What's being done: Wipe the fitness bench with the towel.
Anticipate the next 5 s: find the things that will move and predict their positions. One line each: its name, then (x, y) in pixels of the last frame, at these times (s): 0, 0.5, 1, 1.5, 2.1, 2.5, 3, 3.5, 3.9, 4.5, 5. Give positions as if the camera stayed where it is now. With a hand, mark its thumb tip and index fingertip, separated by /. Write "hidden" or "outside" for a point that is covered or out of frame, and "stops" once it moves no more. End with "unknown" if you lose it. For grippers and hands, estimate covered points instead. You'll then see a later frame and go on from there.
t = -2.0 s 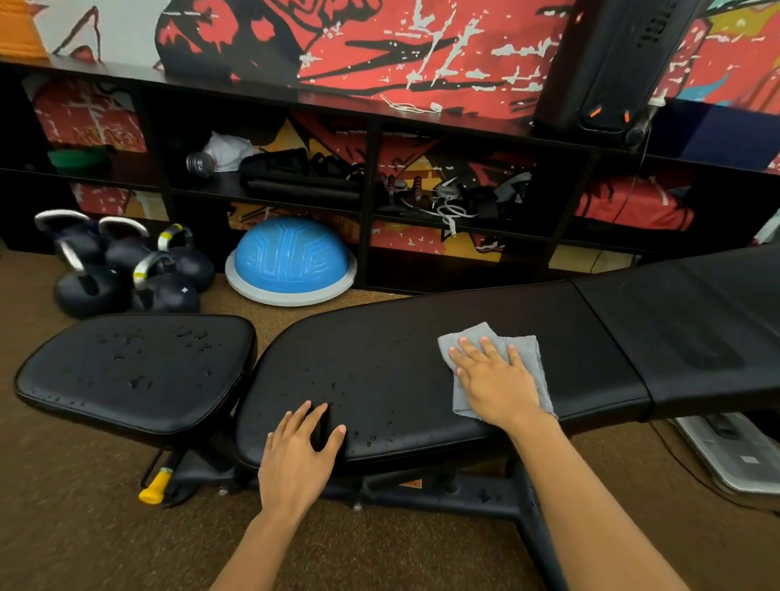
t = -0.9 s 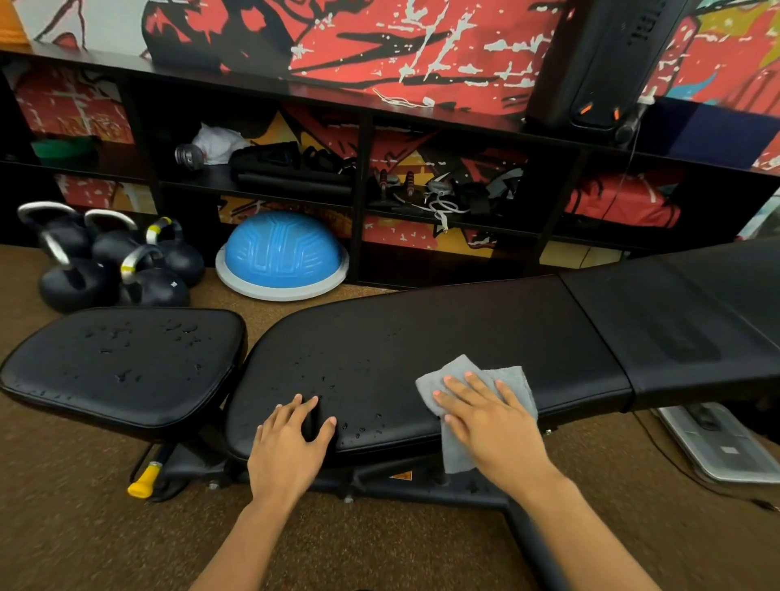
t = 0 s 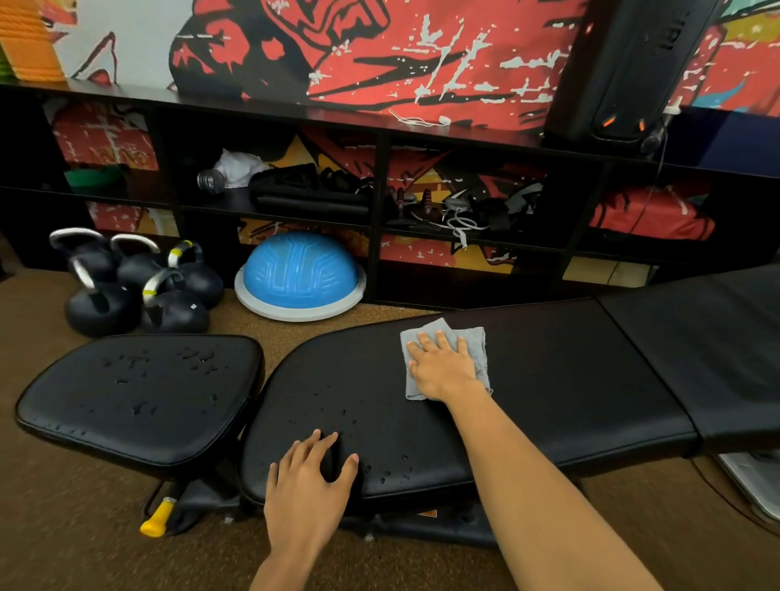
gray towel: (446, 359) (447, 393) (500, 394) (464, 359) (379, 356) (359, 381) (405, 359) (378, 341) (342, 358) (326, 394) (380, 396)
left hand: (353, 449)/(333, 425) (422, 373)/(413, 346) (493, 356)/(491, 346) (482, 351)/(458, 322) (393, 346)/(371, 327) (373, 371)/(357, 351) (426, 353)/(410, 330) (399, 332)/(379, 317) (361, 348)/(340, 333) (346, 383)/(328, 364) (404, 386)/(382, 361)
right hand: (414, 358)/(411, 338) (414, 403)/(403, 369) (486, 384)/(474, 358) (538, 374)/(540, 349) (535, 379)/(539, 349) (535, 381)/(539, 350) (535, 379)/(538, 348) (534, 379)/(538, 348) (534, 379)/(538, 348) (535, 382)/(537, 353) (466, 380)/(464, 345)

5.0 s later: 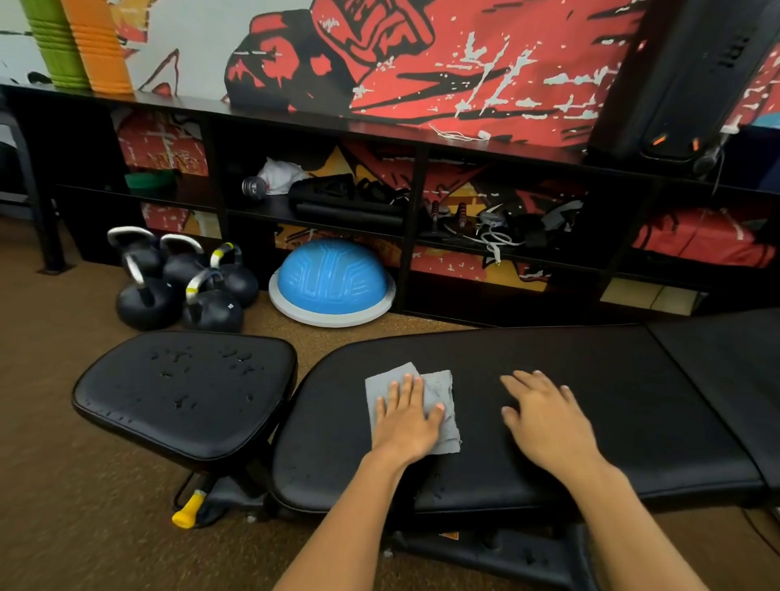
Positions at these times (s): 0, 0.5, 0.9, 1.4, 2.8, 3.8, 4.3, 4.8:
gray towel: (412, 409) (407, 405) (391, 430) (463, 465) (411, 482) (353, 436) (344, 472) (373, 467)
left hand: (437, 401)/(415, 374) (374, 377)/(369, 356) (327, 424)/(324, 399) (336, 446)/(330, 418) (337, 446)/(331, 420) (286, 452)/(286, 430) (283, 455)/(286, 433) (324, 436)/(327, 410)
right hand: (503, 401)/(502, 365) (382, 409)/(379, 376) (356, 437)/(355, 403) (426, 478)/(422, 428) (390, 497)/(370, 452) (319, 439)/(318, 411) (306, 480)/(300, 445) (338, 481)/(336, 437)

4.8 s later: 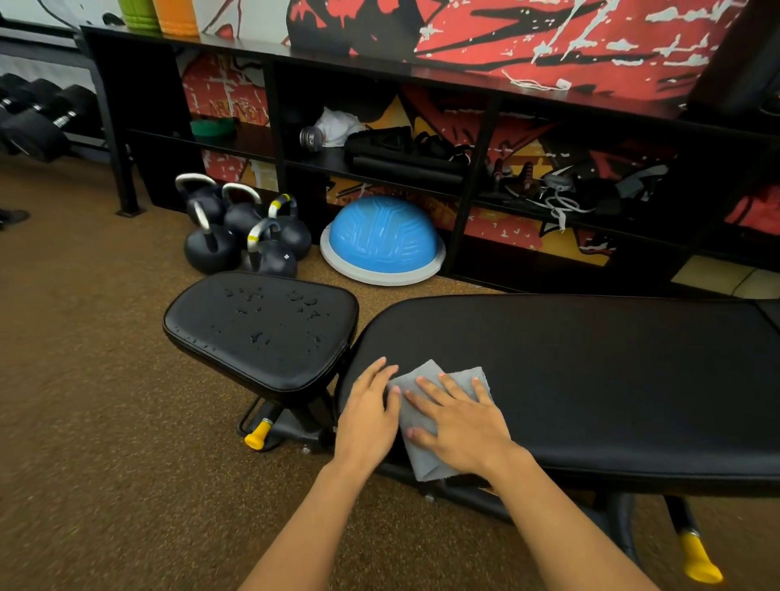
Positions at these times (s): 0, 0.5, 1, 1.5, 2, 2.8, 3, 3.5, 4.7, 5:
gray towel: (441, 416) (410, 381) (399, 421) (469, 424) (468, 373) (388, 363) (380, 378) (400, 394) (394, 354) (384, 365)
left hand: (395, 382)/(396, 358) (385, 372)/(387, 350) (381, 385)/(382, 365) (485, 415)/(472, 383) (483, 370)/(457, 339) (397, 361)/(371, 339) (391, 373)/(366, 358) (428, 392)/(399, 360) (417, 349)/(389, 326) (404, 360)/(379, 337)
right hand: (407, 424)/(405, 384) (384, 398)/(378, 359) (374, 440)/(367, 395) (485, 411)/(483, 396) (563, 392)/(568, 363) (562, 393)/(568, 362) (561, 392)/(569, 360) (562, 393)/(568, 363) (562, 406)/(569, 379) (560, 399)/(566, 370)

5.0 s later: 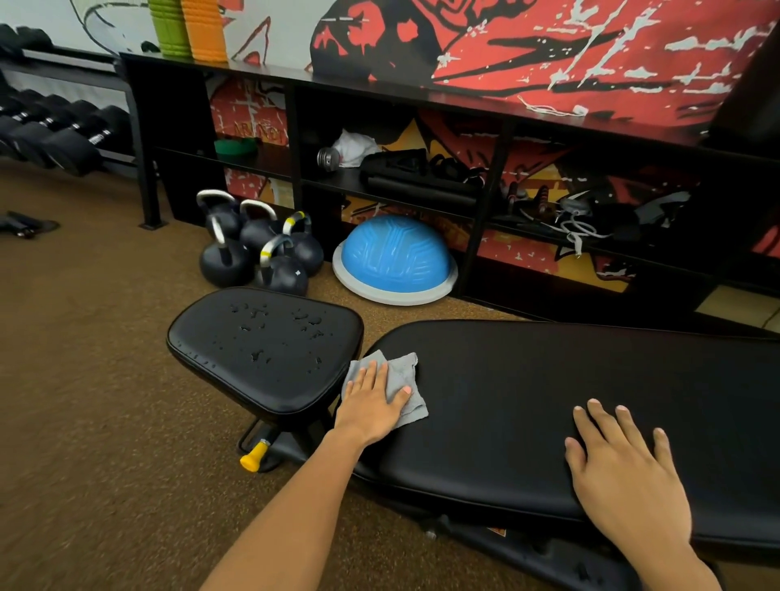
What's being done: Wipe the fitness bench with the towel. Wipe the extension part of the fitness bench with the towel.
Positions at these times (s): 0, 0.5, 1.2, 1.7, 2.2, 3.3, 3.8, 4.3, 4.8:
gray towel: (385, 390) (399, 409) (419, 381) (405, 353) (349, 353) (359, 361) (352, 334) (337, 330) (329, 350)
left hand: (406, 386)/(381, 360) (423, 407)/(401, 373) (370, 364)/(366, 338) (302, 398)/(289, 372) (299, 396)/(291, 375) (300, 400)/(291, 375) (300, 390)/(295, 385) (298, 392)/(291, 381) (276, 385)/(260, 365)
right hand: (570, 439)/(578, 406) (531, 418)/(531, 383) (380, 387)/(399, 346) (387, 339)/(390, 335) (334, 337)/(332, 326) (349, 339)/(353, 335) (337, 315)/(340, 303) (316, 315)/(312, 305) (312, 337)/(299, 332)

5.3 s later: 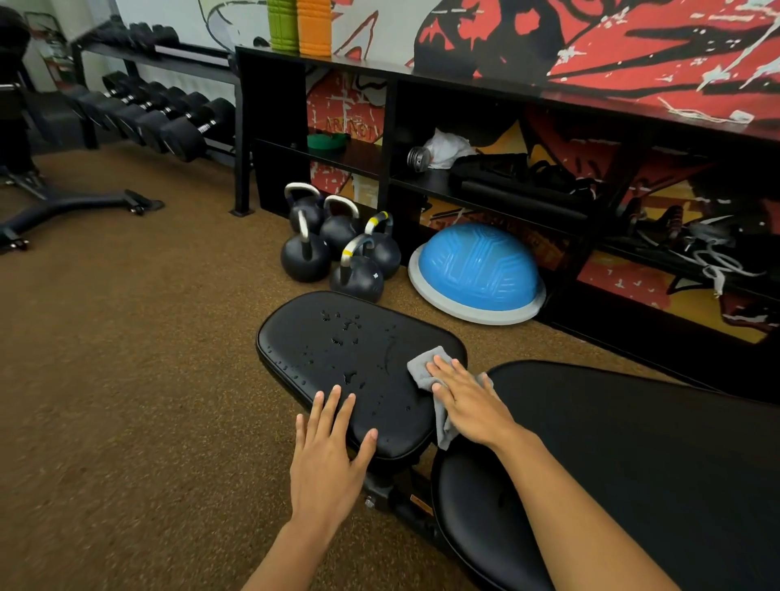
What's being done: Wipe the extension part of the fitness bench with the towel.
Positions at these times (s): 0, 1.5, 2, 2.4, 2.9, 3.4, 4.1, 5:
gray towel: (448, 392) (427, 424) (427, 399) (405, 403) (388, 425) (418, 418) (425, 397) (412, 396)
left hand: (374, 430)/(347, 387) (373, 429)/(348, 387) (376, 422)/(348, 384) (365, 419)/(343, 383) (354, 420)/(353, 390) (424, 455)/(421, 423) (437, 392)/(427, 357) (441, 403)/(423, 362)
right hand: (436, 382)/(426, 362) (410, 426)/(405, 388) (401, 391)/(405, 357) (369, 390)/(381, 355) (366, 404)/(362, 388) (428, 403)/(417, 377) (493, 383)/(478, 368) (479, 401)/(468, 394)

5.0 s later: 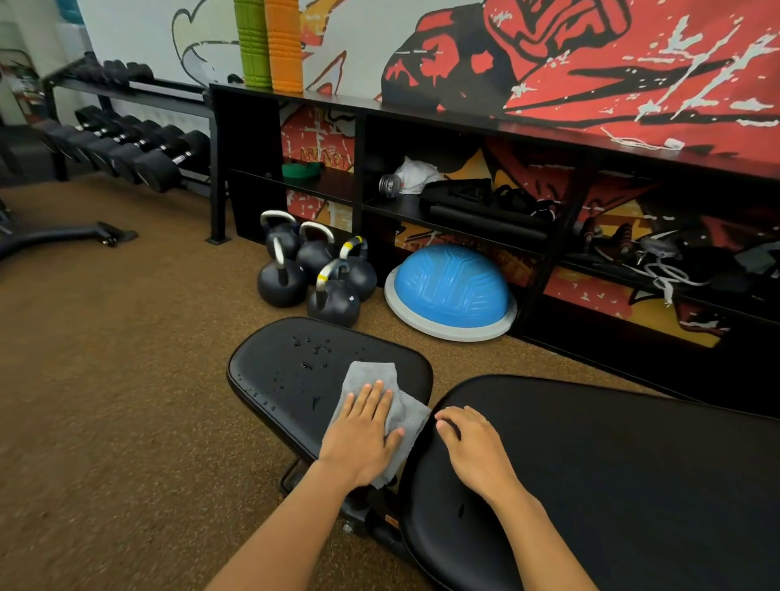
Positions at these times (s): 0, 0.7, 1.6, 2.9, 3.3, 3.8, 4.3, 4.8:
gray towel: (378, 416) (395, 384) (358, 392) (362, 353) (337, 365) (354, 387) (381, 388) (380, 371)
left hand: (405, 420)/(388, 382) (414, 383)/(401, 351) (378, 388)/(358, 357) (381, 345)/(359, 324) (358, 360)/(333, 337) (375, 382)/(351, 354) (406, 398)/(384, 353) (387, 385)/(370, 340)
right hand: (440, 417)/(431, 411) (437, 441)/(444, 409) (437, 441)/(443, 408) (434, 440)/(441, 407) (435, 440)/(442, 409) (435, 442)/(442, 409) (394, 368)/(390, 351) (366, 345)/(370, 333)

